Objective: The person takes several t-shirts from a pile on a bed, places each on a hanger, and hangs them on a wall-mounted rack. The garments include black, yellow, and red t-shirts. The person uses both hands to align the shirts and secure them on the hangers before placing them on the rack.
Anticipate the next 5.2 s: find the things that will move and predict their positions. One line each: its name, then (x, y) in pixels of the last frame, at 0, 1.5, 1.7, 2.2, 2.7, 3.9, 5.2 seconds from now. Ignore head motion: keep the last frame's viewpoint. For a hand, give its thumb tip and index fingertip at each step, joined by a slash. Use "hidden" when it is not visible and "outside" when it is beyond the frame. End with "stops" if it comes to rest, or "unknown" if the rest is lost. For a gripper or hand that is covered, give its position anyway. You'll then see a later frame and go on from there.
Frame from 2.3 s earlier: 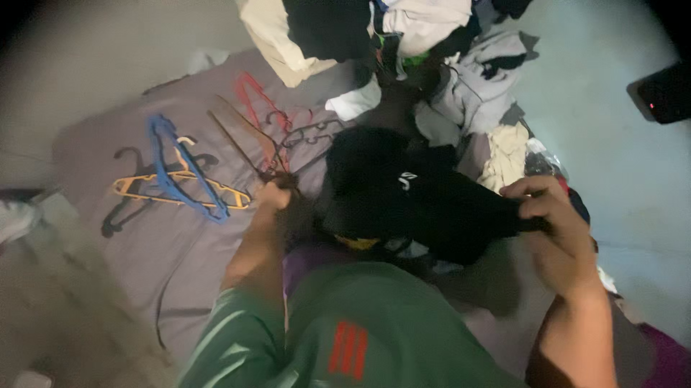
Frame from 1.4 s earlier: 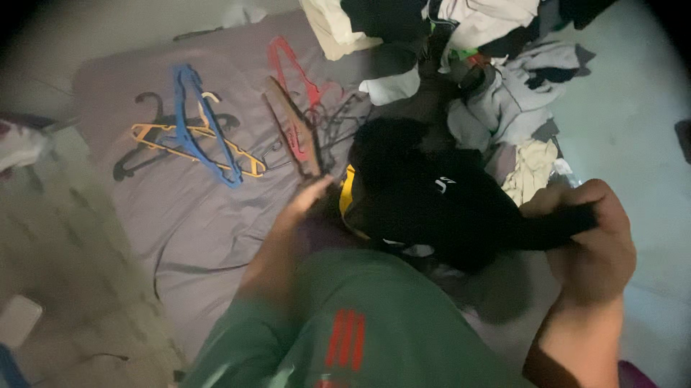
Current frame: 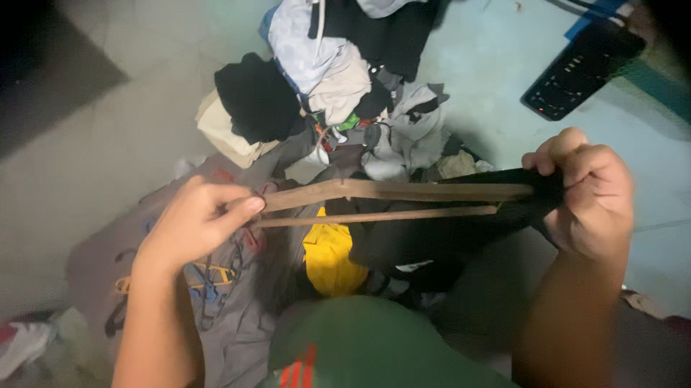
wooden hanger: (362, 198) (473, 106) (546, 119) (612, 157) (406, 164) (443, 184) hidden
black t-shirt with white SOMEONE print: (443, 228) (466, 265) (451, 264) (437, 252) (400, 234) (441, 244) (357, 117)
left hand: (260, 203)/(246, 217) (431, 280)/(440, 250) (409, 250)/(416, 242) (373, 209)/(371, 203) (328, 133)/(307, 142) (407, 192)/(380, 180) unknown
right hand: (576, 189)/(569, 192) (498, 215)/(488, 211) (530, 193)/(514, 192) (529, 206)/(520, 196) (477, 276)/(480, 272) (538, 184)/(580, 107) (635, 57)/(641, 35)

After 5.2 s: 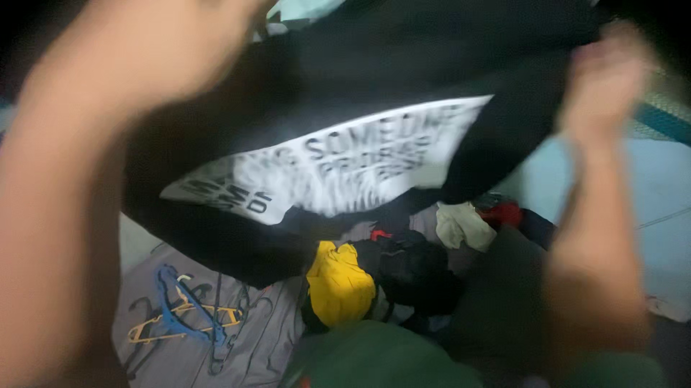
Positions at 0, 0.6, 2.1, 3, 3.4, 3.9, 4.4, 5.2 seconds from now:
wooden hanger: hidden (407, 76) outside outside outside outside hidden hidden
black t-shirt with white SOMEONE print: (351, 135) (390, 169) (424, 165) (428, 50) outside outside outside outside
right hand: (599, 58)/(602, 38) (495, 151)/(471, 156) outside outside outside outside outside outside

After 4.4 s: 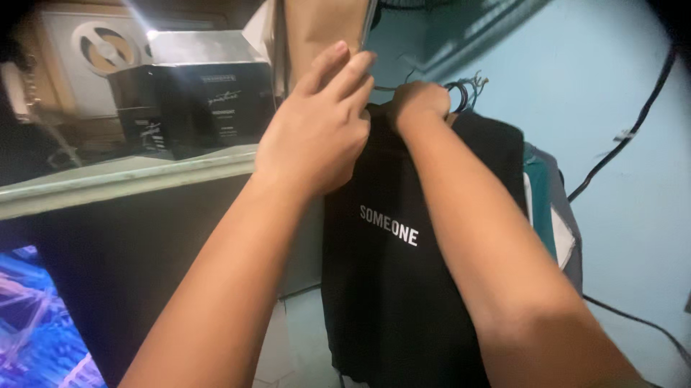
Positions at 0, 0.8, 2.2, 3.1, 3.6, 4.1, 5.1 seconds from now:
black t-shirt with white SOMEONE print: (405, 248) (414, 264) (452, 366) stops
left hand: (349, 134)/(344, 120) (347, 129)/(343, 114) (450, 385)/(467, 352) outside outside outside outside
right hand: (396, 111)/(407, 106) (402, 140)/(407, 131) outside outside outside outside outside

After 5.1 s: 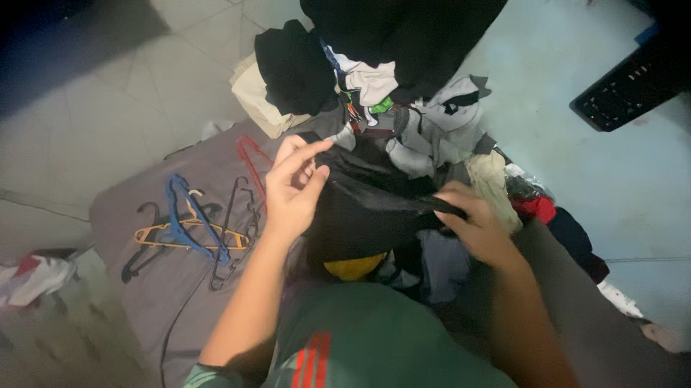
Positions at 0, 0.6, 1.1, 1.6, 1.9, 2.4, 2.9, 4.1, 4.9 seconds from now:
black t-shirt with gray seams and white tag: (373, 205) (369, 210) (392, 197) (380, 214) (372, 209) (365, 213) (362, 187) (369, 215) (389, 226)
red plastic hanger: (254, 162) (254, 162) (254, 162) (254, 162) (254, 162) (254, 162) (246, 129) (355, 188) (534, 144)
left hand: (328, 170)/(329, 141) (321, 203)/(328, 206) (321, 214)/(340, 171) (359, 215)/(399, 181) (309, 192)/(327, 186) (314, 211)/(313, 199) (300, 210)/(294, 206) (306, 216)/(321, 195) (376, 213)/(376, 205)
right hand: (438, 215)/(431, 208) (426, 187)/(418, 188) (443, 197)/(461, 205) (397, 217)/(394, 195) (438, 193)/(425, 185) (416, 196)/(408, 188) (422, 199)/(411, 171) (419, 211)/(420, 164) (525, 180)/(505, 166)

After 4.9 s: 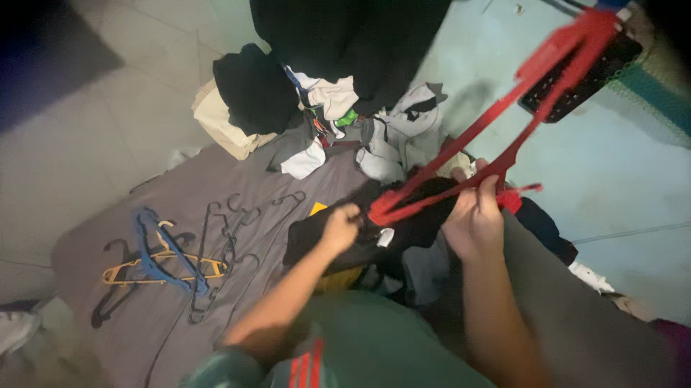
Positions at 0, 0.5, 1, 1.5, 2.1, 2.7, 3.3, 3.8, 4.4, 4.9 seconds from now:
black t-shirt with gray seams and white tag: (373, 232) (357, 222) (393, 207) (421, 235) (462, 233) (431, 194) (427, 204) (435, 210) (457, 191) (447, 199)
red plastic hanger: (497, 145) (421, 196) (527, 192) (513, 226) (659, 70) (436, 32) (521, 35) (570, 40) (641, 25) outside
left hand: (360, 220)/(360, 211) (315, 149)/(320, 154) (320, 24)/(290, 53) (374, 71)/(336, 99) (452, 70)/outside (345, 46)/(335, 26) (393, 59)/(338, 60) (421, 69)/(359, 68) (358, 32)/(374, 1) (386, 37)/outside
right hand: (495, 178)/(475, 166) (457, 214)/(450, 213) (509, 191)/(514, 192) (488, 189)/(500, 198) (634, 54)/(604, 99) (679, 92)/(669, 84) (583, 124)/(613, 97) (606, 132)/(640, 71) (632, 88)/(646, 76) (631, 62)/(639, 37)

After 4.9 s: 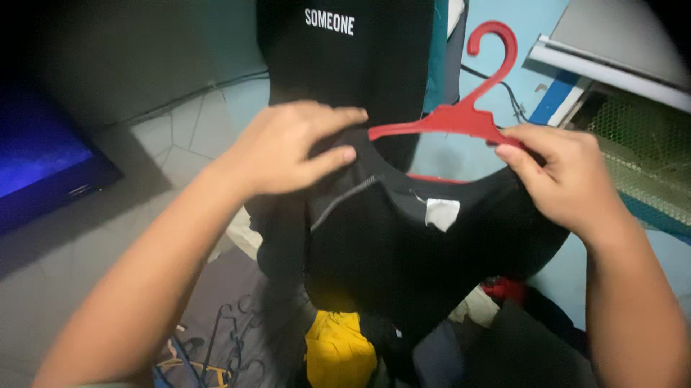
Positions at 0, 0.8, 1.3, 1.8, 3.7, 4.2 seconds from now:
black t-shirt with gray seams and white tag: (410, 248) (373, 158) (331, 114) (333, 103) hidden hidden
red plastic hanger: (453, 124) outside outside outside hidden hidden
yellow t-shirt: (339, 349) (339, 349) (339, 349) (339, 349) (339, 349) (343, 311)
left hand: (349, 153)/(358, 112) outside outside outside unknown
right hand: (501, 151)/(503, 138) outside outside outside (406, 306)/(406, 291) (366, 340)/(365, 329)

